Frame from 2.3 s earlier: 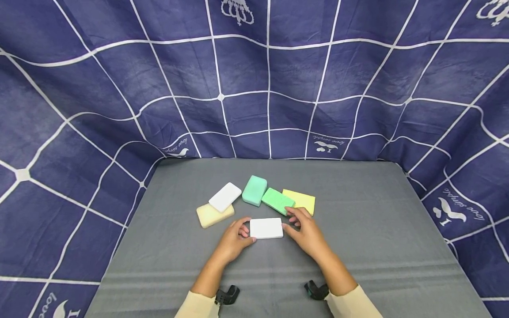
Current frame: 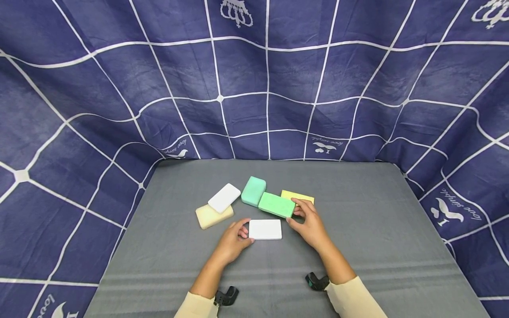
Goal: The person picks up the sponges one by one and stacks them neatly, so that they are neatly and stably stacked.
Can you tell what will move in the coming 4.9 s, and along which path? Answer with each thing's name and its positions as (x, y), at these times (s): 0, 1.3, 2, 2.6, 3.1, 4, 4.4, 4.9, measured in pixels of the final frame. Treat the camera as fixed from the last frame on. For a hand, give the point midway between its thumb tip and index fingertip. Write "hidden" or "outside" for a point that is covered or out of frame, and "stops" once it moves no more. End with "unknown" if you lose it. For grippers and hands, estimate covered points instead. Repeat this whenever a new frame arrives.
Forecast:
bright green sponge: (277, 206) (266, 225) (266, 226) (266, 226) (267, 230) stops
left hand: (248, 232) (247, 231) (247, 232) (248, 231) (246, 234) (216, 211) (209, 209) (209, 211)
right hand: (287, 211) (277, 227) stops

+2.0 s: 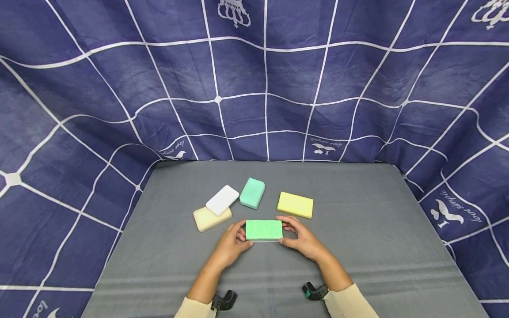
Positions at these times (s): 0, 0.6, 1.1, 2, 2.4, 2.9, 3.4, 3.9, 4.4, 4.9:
white sponge: (223, 200) (223, 200) (223, 200) (223, 200) (222, 200) (222, 200) (222, 200) (224, 201) (229, 201) (250, 212)
left hand: (246, 234) (246, 234) (244, 236) (214, 213) (207, 211) (206, 213) (207, 213) (207, 212) (212, 212) (230, 219)

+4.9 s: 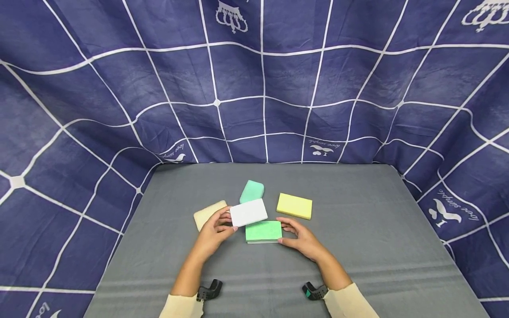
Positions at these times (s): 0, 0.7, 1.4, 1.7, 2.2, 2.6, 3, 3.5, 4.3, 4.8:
white sponge: (249, 213) (263, 225) stops
left hand: (229, 220) (244, 229) stops
right hand: (275, 232) (275, 232) (275, 231) (275, 232) (276, 229) (281, 225) (294, 212) (308, 206) (306, 211) (307, 211)

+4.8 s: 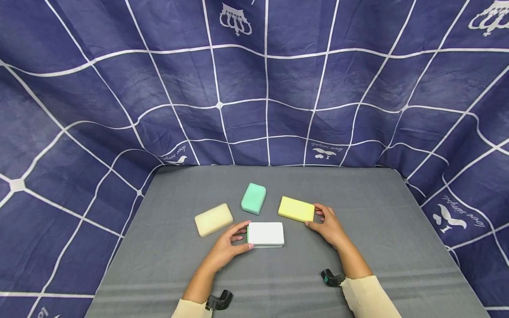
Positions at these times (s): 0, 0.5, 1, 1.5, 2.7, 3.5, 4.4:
yellow sponge: (297, 209) (297, 207) (293, 211) (279, 219) (266, 230) stops
left hand: (248, 237) (248, 237) (248, 236) (248, 236) (247, 236) (250, 231) (239, 224)
right hand: (309, 215) (309, 214) (306, 218) (293, 225) (278, 233) (274, 232) (275, 231)

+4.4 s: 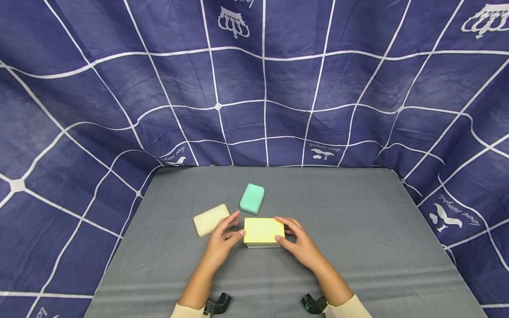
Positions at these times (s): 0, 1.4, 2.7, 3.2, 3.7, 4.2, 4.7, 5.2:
cream sponge: (212, 220) (212, 220) (213, 220) (215, 213) (229, 212) (247, 217) (260, 223) (263, 225)
left hand: (238, 224) (192, 225) (196, 228) (197, 221) (211, 219) (229, 222) (243, 226) (247, 228)

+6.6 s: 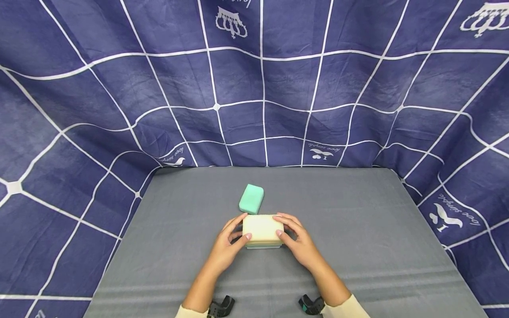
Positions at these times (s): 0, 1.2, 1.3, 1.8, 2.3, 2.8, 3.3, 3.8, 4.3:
left hand: (246, 227) (246, 227) (245, 226) (233, 209) (237, 200) (240, 201) (240, 198) (240, 202) (240, 203)

